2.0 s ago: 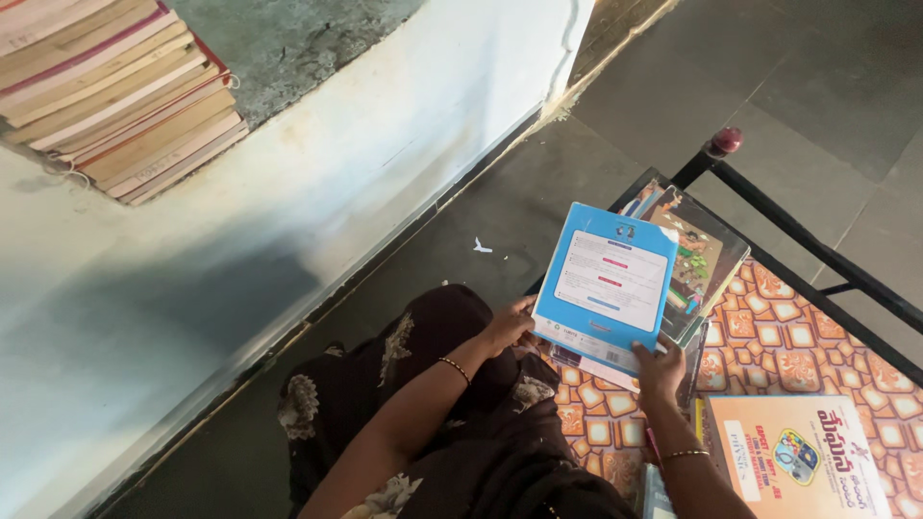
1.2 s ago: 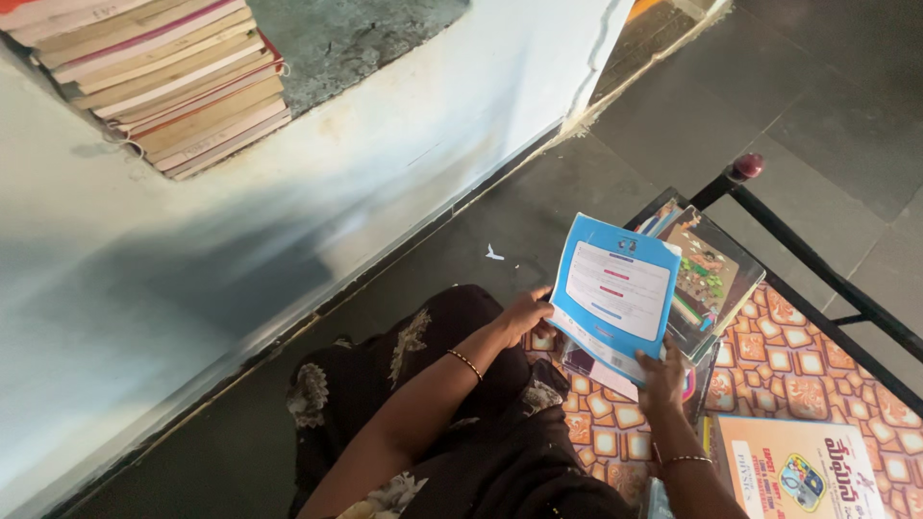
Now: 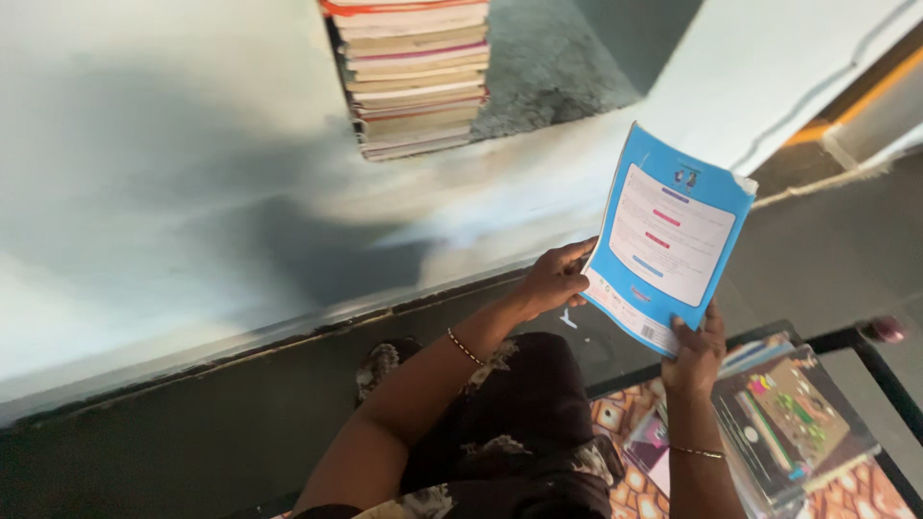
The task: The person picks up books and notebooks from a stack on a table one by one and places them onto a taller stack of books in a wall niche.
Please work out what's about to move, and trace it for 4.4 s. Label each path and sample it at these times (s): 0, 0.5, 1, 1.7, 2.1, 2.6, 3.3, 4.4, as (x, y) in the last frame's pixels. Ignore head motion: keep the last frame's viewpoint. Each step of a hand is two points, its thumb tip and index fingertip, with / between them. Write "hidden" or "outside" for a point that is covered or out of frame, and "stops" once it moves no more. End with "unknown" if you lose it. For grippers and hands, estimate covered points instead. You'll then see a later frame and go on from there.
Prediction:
blue book with white panel: (666, 238) (626, 137) (544, 14) outside outside outside outside outside
left hand: (585, 284)/(599, 237) (548, 219)/(559, 159) (488, 105)/(484, 40) (414, 2)/outside (404, 20)/outside (410, 30)/outside (404, 18)/outside (410, 31)/outside
right hand: (674, 321)/(699, 287) (658, 235)/(676, 190) (611, 103)/(614, 58) outside outside outside outside (517, 45)/(546, 16)

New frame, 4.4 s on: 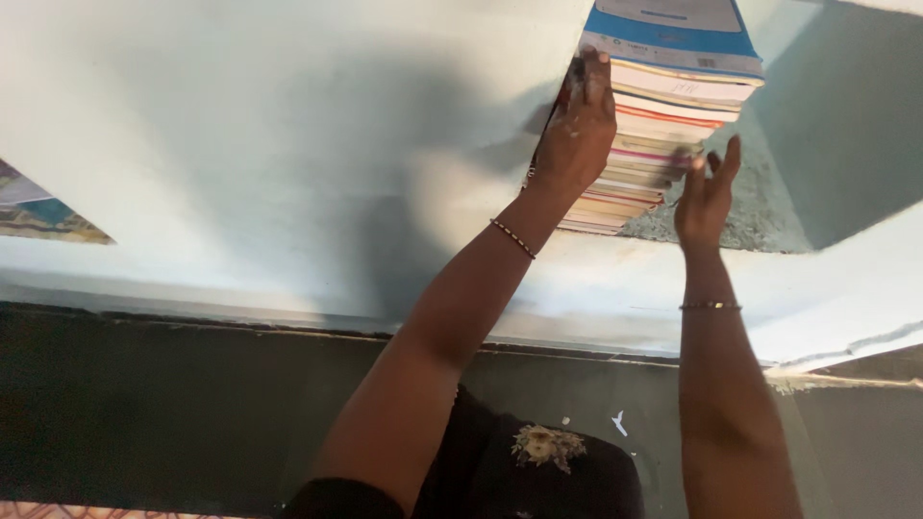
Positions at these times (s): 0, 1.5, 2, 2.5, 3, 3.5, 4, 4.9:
left hand: (591, 113)/(597, 57) (665, 415)/(682, 354) (653, 503)/(676, 450) outside/(666, 494) outside outside outside outside
right hand: (692, 159)/(733, 138) (720, 440)/(756, 423) outside outside outside outside outside outside

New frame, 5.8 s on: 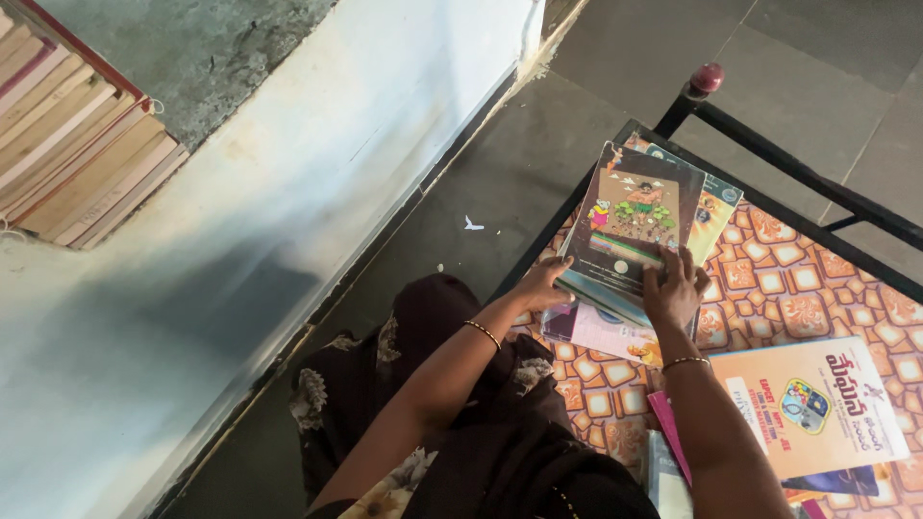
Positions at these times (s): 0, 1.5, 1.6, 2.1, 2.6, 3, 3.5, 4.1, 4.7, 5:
dark brown illustrated book: (635, 223) (635, 225) (631, 225) (613, 241) (604, 246) (601, 252) (601, 255) (595, 258) (590, 252) (579, 251)
left hand: (571, 300)/(569, 256) (553, 306)/(542, 269) (552, 305)/(542, 269) (546, 298)/(546, 273) (530, 280)/(535, 265) (526, 282)/(533, 264) (533, 283)/(532, 265) (530, 279)/(525, 260) (534, 268)/(533, 252) (531, 263)/(532, 245)
right hand: (649, 269)/(661, 251) (651, 270)/(663, 248) (649, 272)/(660, 251) (632, 288)/(645, 266) (611, 298)/(628, 275) (605, 311)/(653, 300) (613, 313)/(640, 293) (612, 314)/(633, 294) (611, 307)/(634, 286) (609, 299)/(629, 274)

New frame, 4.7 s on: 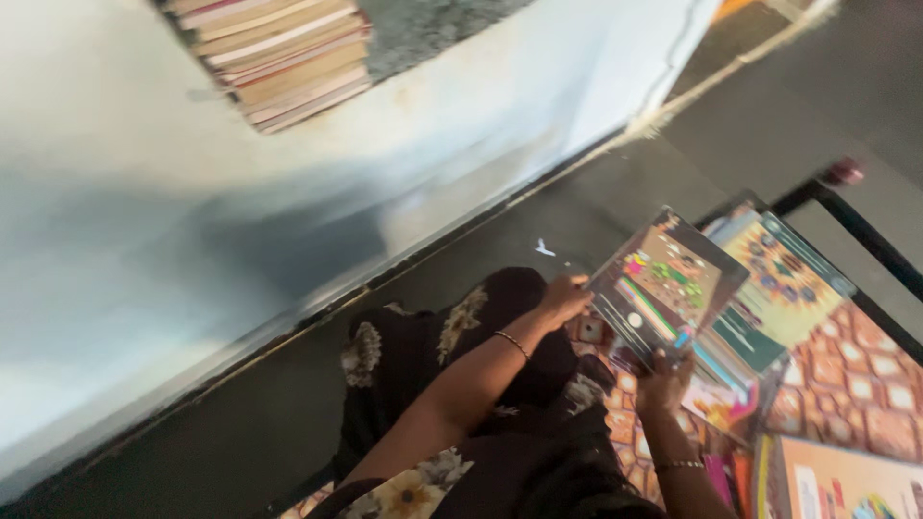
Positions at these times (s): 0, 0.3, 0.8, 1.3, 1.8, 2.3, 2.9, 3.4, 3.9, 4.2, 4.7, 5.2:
dark brown illustrated book: (668, 285) (662, 280) (648, 272) (613, 267) (571, 206) (449, 79) (402, 26) outside outside outside outside (396, 3)
left hand: (591, 294)/(591, 279) (592, 287)/(595, 272) (590, 280)/(591, 262) (579, 261)/(578, 253) (538, 230)/(536, 210) (455, 158)/(444, 138) (422, 119)/(396, 98) (407, 81)/(377, 59) (397, 62)/(370, 42) (396, 59)/(373, 45) (395, 58)/(374, 46) (404, 87)/(371, 52)
right hand: (660, 351)/(687, 337) (661, 341)/(687, 323) (660, 330)/(675, 314) (647, 316)/(649, 301) (627, 263)/(631, 245) (543, 128)/(543, 96) (497, 91)/(512, 61) (486, 55)/(497, 18) (480, 45)/(485, 17) (480, 45)/(481, 16) (479, 44)/(479, 14) (479, 73)/(490, 17)

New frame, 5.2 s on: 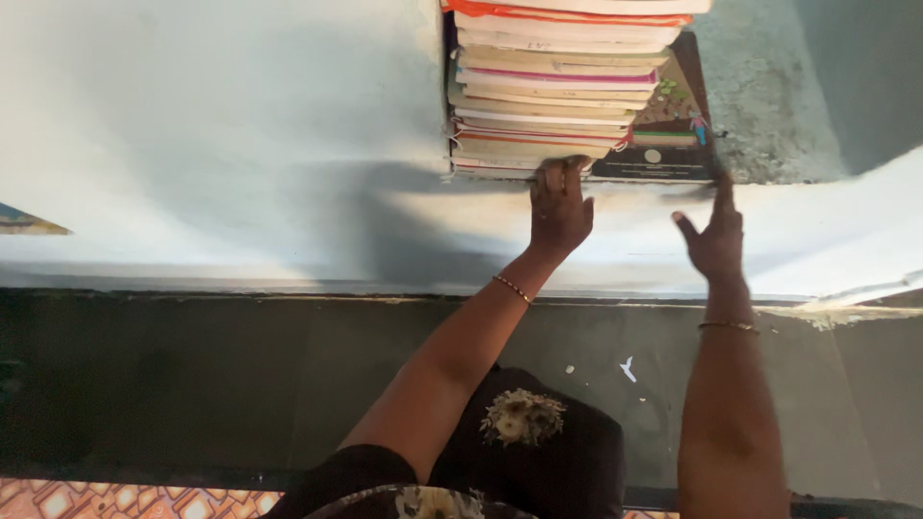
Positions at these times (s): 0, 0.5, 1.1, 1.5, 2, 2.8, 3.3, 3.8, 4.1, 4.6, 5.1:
green and yellow textbook: outside outside outside outside outside outside outside outside outside outside (782, 495)
left hand: (592, 202)/(583, 158) (590, 306)/(579, 257) (620, 425)/(627, 386) (629, 502)/(645, 467) outside outside outside outside outside outside (664, 476)/(694, 437)
right hand: (675, 217)/(728, 174) (635, 344)/(651, 325) (668, 467)/(679, 451) outside outside outside outside outside outside outside outside

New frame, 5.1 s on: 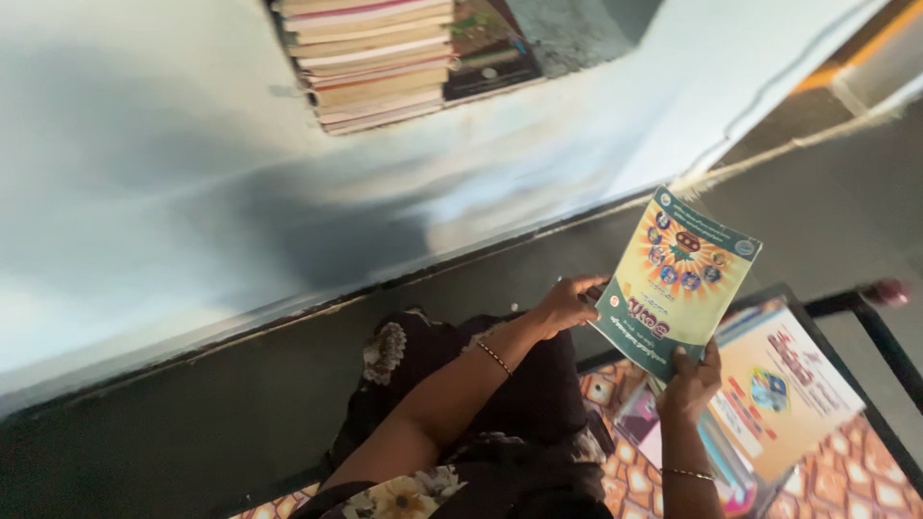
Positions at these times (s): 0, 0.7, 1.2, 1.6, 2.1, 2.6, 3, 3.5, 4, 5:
green and yellow textbook: (675, 283) (575, 107) (510, 13) outside outside (493, 24) stops
left hand: (599, 317)/(611, 281) (532, 196)/(530, 154) (507, 111)/(483, 83) (503, 132)/(479, 92) (505, 140)/(482, 97) (508, 150)/(493, 107) (516, 188)/(500, 144) (547, 244)/(538, 197) (594, 315)/(596, 269) (667, 401)/(671, 357)
right hand: (678, 352)/(697, 328) (623, 183)/(637, 151) (571, 52)/(572, 33) (557, 32)/(549, 27) (545, 44)/(550, 32) (560, 73)/(575, 45) (572, 181)/(589, 157) (610, 248)/(621, 233) (675, 329)/(687, 317) (708, 406)/(759, 409)

